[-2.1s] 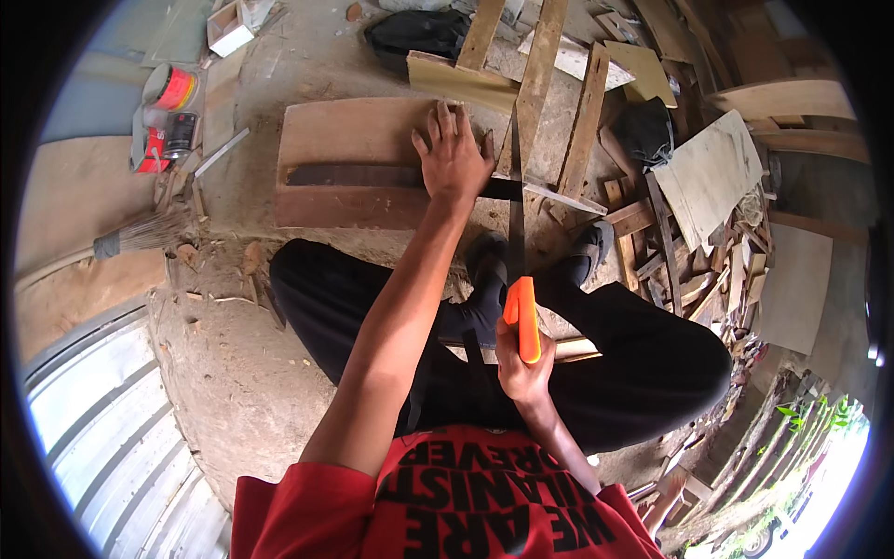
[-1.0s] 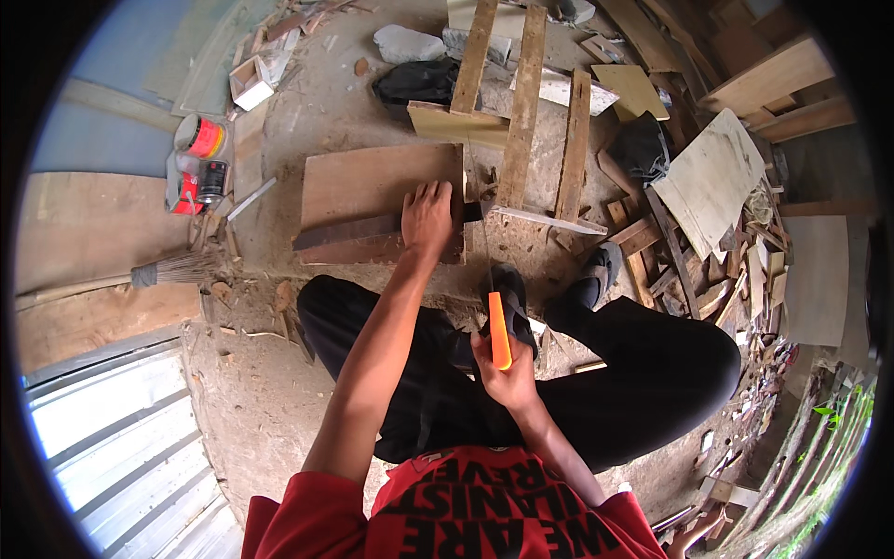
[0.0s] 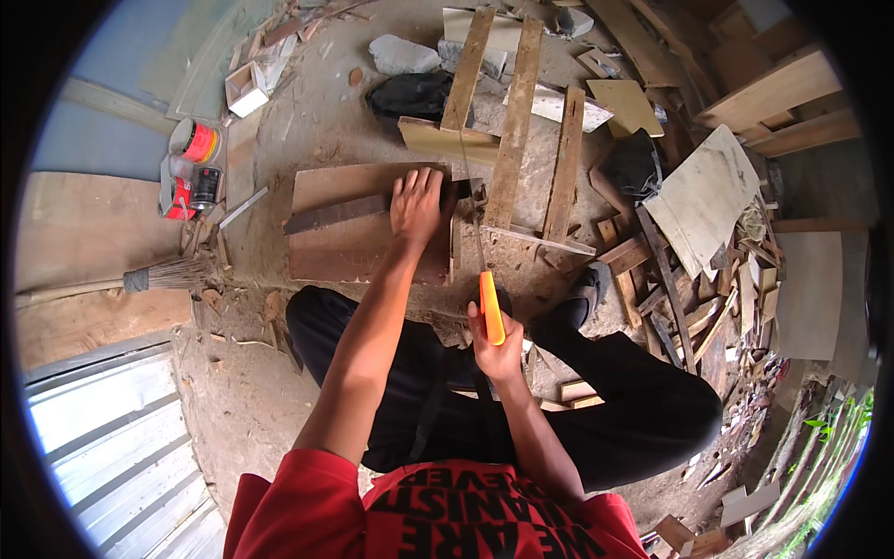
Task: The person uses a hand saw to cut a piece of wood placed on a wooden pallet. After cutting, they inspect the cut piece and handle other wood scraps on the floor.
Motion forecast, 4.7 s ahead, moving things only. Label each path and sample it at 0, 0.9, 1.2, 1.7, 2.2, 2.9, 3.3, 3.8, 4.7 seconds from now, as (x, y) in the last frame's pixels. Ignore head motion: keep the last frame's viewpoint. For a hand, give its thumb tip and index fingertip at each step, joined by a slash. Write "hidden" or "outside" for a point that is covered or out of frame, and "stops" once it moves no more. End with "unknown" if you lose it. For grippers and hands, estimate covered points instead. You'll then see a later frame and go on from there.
hand saw with orange handle: (482, 259) (484, 222) (496, 303) (513, 243) (487, 214) (487, 285) (480, 224) (487, 264) (481, 235)
dark narrow wood strip: (376, 204) (360, 208) (358, 208) (393, 195) (368, 203) (358, 228) (353, 223) (360, 227) (369, 243)
left hand: (446, 193)/(436, 173) (451, 207)/(444, 174) (441, 208)/(442, 180) (471, 217)/(471, 192) (468, 207)/(451, 182) (440, 222)/(438, 197) (454, 217)/(442, 193) (445, 219)/(442, 195) (460, 215)/(442, 196)
right hand: (471, 308)/(478, 330) (485, 286)/(488, 295) (499, 383)/(499, 383) (498, 297)/(496, 298) (480, 277)/(484, 296) (490, 357)/(487, 351) (482, 288)/(479, 295) (494, 330)/(492, 338) (486, 295)/(487, 306)

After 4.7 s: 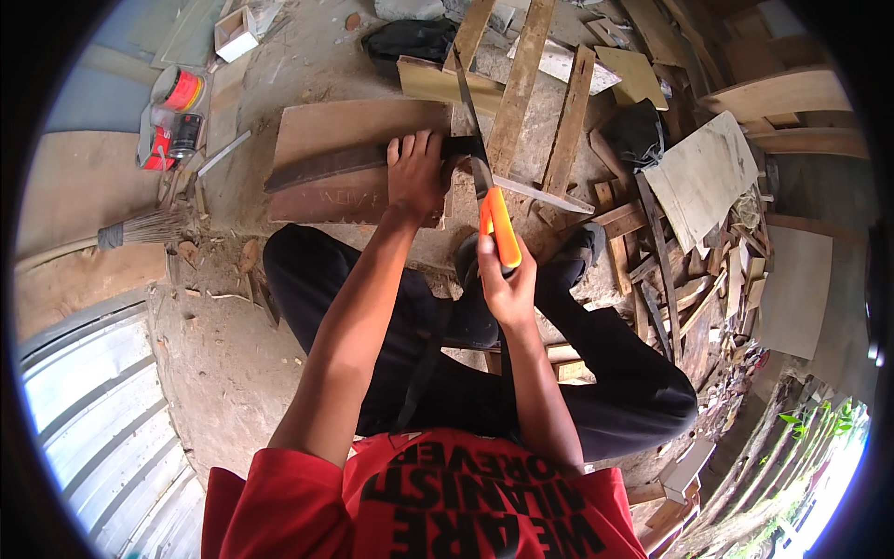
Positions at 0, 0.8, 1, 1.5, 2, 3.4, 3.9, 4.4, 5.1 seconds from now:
hand saw with orange handle: (483, 176) (490, 201) (496, 252) (491, 200) (491, 225) (475, 211) (461, 245) (455, 243) (453, 241)
dark narrow wood strip: (370, 157) (365, 155) (366, 153) (369, 154) (360, 148) (331, 189) (331, 189) (326, 197) (342, 174)
brown plywood box: (360, 159) (360, 159) (360, 159) (360, 159) (360, 159) (346, 159) (345, 210) (332, 207) (329, 197)
left hand: (458, 157)/(440, 136) (460, 154)/(442, 132) (461, 153)/(442, 131) (463, 154)/(441, 133) (457, 157)/(444, 131) (367, 88)/(335, 104) (376, 143)/(342, 152) (413, 150)/(400, 154) (410, 270)/(412, 201)
right hand: (485, 239)/(484, 253) (493, 269)/(496, 280) (497, 335)/(502, 338) (492, 267)/(496, 277) (486, 287)/(489, 297) (471, 278)/(474, 297) (460, 313)/(467, 331) (449, 313)/(456, 329) (437, 303)/(442, 316)

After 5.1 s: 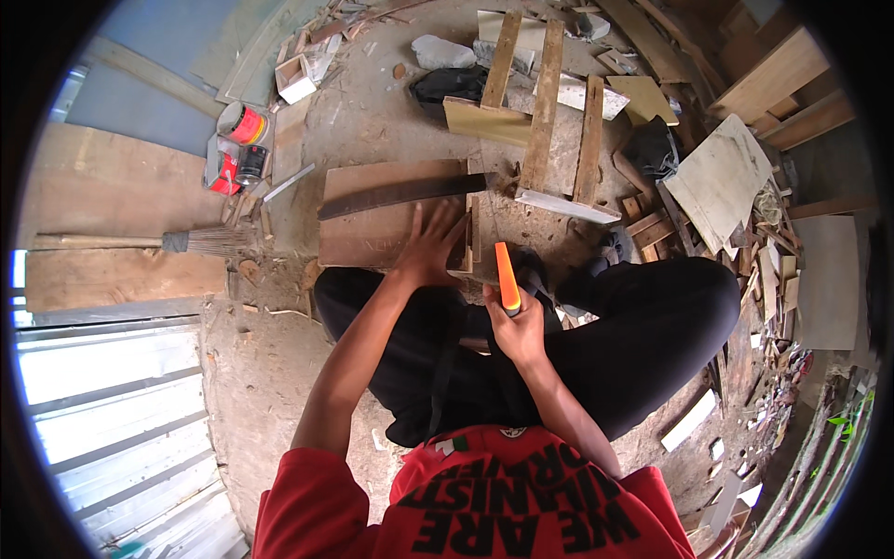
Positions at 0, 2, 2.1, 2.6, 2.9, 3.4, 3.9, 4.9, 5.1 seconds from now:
hand saw with orange handle: (499, 235) (504, 226) (504, 227) (505, 221) (505, 219) (506, 204) (509, 218) (508, 208) (500, 230)
dark narrow wood strip: (402, 191) (402, 184) (403, 185) (404, 181) stops
brown plywood box: (391, 212) (399, 190) stops
left hand: (463, 277)/(462, 214) (463, 188)/(467, 159) (464, 188)/(467, 158) (462, 183)/(463, 155) (462, 186)/(464, 156) (463, 179)/(466, 152) (467, 183)/(473, 160) (477, 179)/(474, 156) (459, 180)/(467, 155)
right hand: (487, 289)/(492, 302) (505, 268)/(514, 269) (507, 266)/(515, 269) (514, 261)/(519, 266) (516, 265)/(522, 269) (527, 245)/(530, 257) (520, 260)/(525, 269) (506, 257)/(518, 256) (489, 277)/(505, 285)

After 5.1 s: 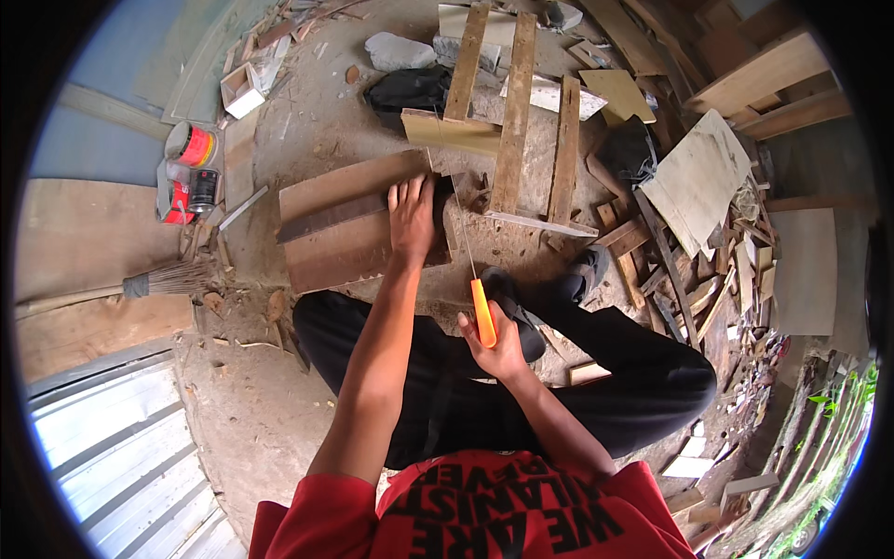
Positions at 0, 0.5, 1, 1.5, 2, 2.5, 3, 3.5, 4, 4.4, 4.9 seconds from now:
hand saw with orange handle: (471, 266) (481, 249) (468, 246) (466, 252) (473, 262) (481, 283) (490, 260) (488, 253) (477, 219) (478, 229) (483, 232)
dark narrow wood strip: (365, 205) (365, 208) (360, 207) (369, 207) (364, 218) (374, 239) stops
left hand: (423, 203)/(429, 176) (444, 194)/(430, 174) (398, 188)/(381, 176) (397, 179)/(379, 169) (401, 160)/(382, 149) (422, 185)/(389, 170) (422, 198)/(391, 179) stops
right hand: (462, 319)/(479, 324) (482, 300)/(493, 312) (462, 298)/(472, 302) (461, 296)/(472, 309) (474, 321)/(485, 342) (475, 361)/(491, 376) (495, 322)/(516, 332) (498, 300)/(505, 300) (487, 263)/(497, 270) (492, 272)/(500, 280) (482, 281)/(491, 279)

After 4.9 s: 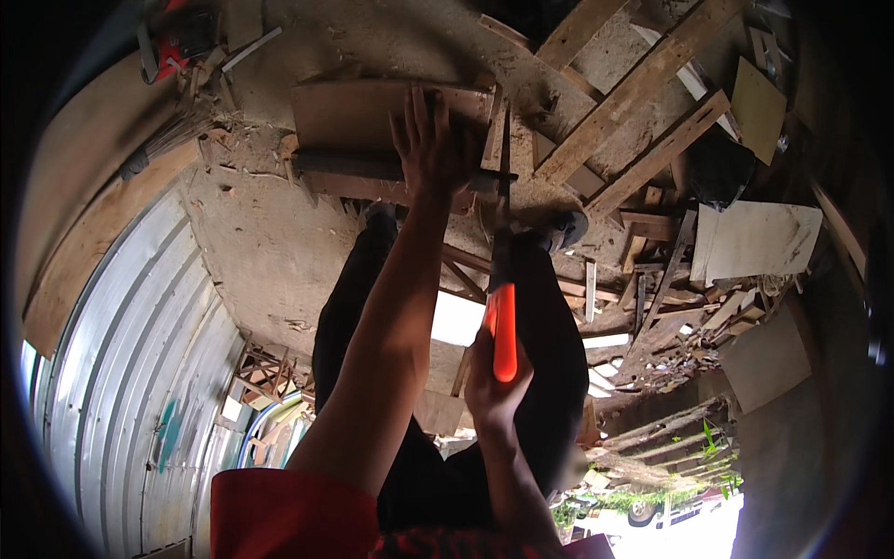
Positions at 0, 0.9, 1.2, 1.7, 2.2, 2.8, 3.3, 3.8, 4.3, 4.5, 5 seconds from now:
hand saw with orange handle: (501, 263) (488, 289) (494, 247) (483, 286) (502, 213) (499, 223) (503, 199) (501, 191) (498, 247) (500, 211) (502, 204)
right hand: (473, 332)/(483, 322) (463, 347)/(466, 346) (464, 308)/(467, 311) (463, 344)/(463, 341) (483, 272)/(481, 276) (483, 285)/(481, 287) (487, 259)/(485, 271) (486, 257)/(485, 269) (487, 304)/(484, 314) (484, 274)/(482, 289) (482, 262)/(485, 275)

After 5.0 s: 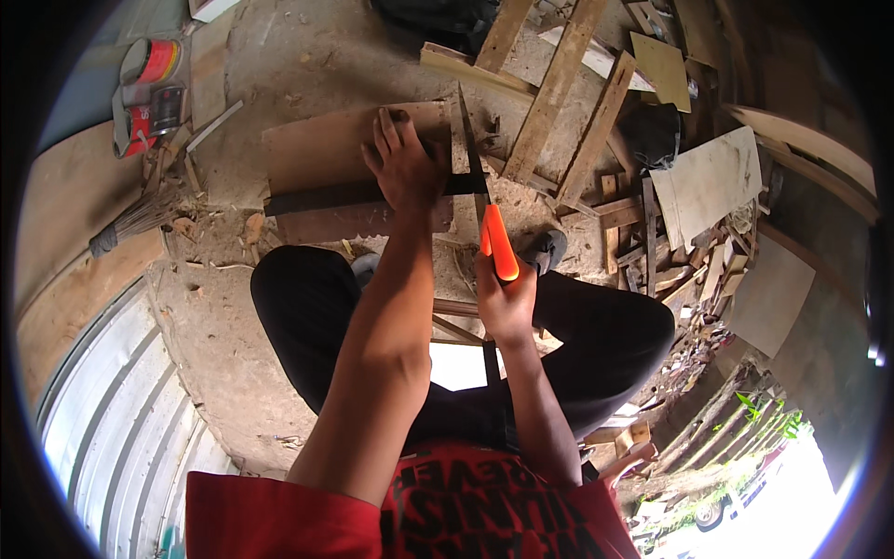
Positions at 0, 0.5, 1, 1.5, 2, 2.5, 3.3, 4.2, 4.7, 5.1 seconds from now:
hand saw with orange handle: (482, 193) (486, 206) (499, 279) (482, 200) (515, 196) (561, 194) (601, 179) (506, 285) (504, 280) (501, 288)
dark narrow wood strip: (373, 193) (371, 192) (373, 192) (370, 195) (367, 198) (369, 196) (372, 196) (347, 213) (354, 205) (364, 192)
brown plywood box: (356, 169) (356, 169) (356, 169) (356, 169) (356, 169) (356, 167) (374, 161) (363, 183) stops
left hand: (430, 141)/(403, 114) (427, 139)/(402, 113) (426, 134)/(404, 111) (424, 137)/(407, 118) (428, 142)/(408, 120) (419, 144)/(400, 123) (439, 157)/(428, 148) (441, 200)/(434, 179) (444, 171)/(434, 160) (440, 159)/(427, 158)
right hand: (480, 259)/(486, 275) (494, 271)/(497, 288) (504, 340)/(502, 351) (485, 261)/(489, 275) (557, 252)/(559, 276) (575, 266)/(579, 266) (605, 256)/(610, 243) (488, 329)/(486, 331) (486, 324)/(488, 323) (488, 332)/(488, 331)

